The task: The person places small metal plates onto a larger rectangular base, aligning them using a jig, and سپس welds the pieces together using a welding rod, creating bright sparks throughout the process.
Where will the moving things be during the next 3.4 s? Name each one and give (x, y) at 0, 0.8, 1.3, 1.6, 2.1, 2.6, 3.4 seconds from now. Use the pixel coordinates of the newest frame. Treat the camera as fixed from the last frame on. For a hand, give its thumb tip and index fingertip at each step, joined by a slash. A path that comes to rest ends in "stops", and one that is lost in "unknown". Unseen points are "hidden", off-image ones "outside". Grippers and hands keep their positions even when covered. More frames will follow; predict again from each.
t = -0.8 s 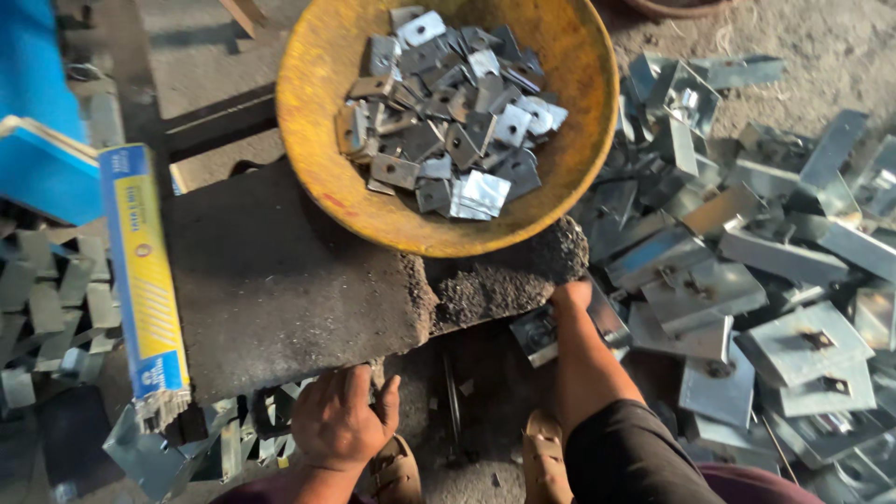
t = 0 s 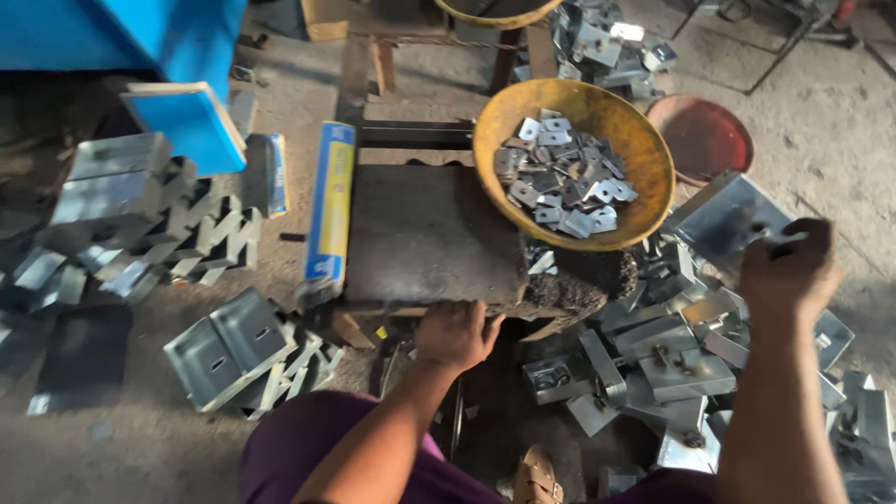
rectangular metal box base: (731, 224) (406, 287) (412, 285) (431, 286) stops
small metal plate with hole: hidden hidden hidden hidden (528, 190) (594, 173) (530, 159)
left hand: (499, 318)/(477, 310) (400, 281)/(382, 259) (397, 339)/(391, 251) (390, 340)/(388, 251) (406, 290)/(385, 243) (399, 274)/(382, 246) (404, 276)/(387, 247)
right hand: (767, 248)/(784, 246) (411, 279)/(419, 258) (413, 273)/(425, 255) (546, 191)/(552, 176) (527, 199)/(530, 170) (599, 149)/(593, 146) (519, 178)/(537, 149)

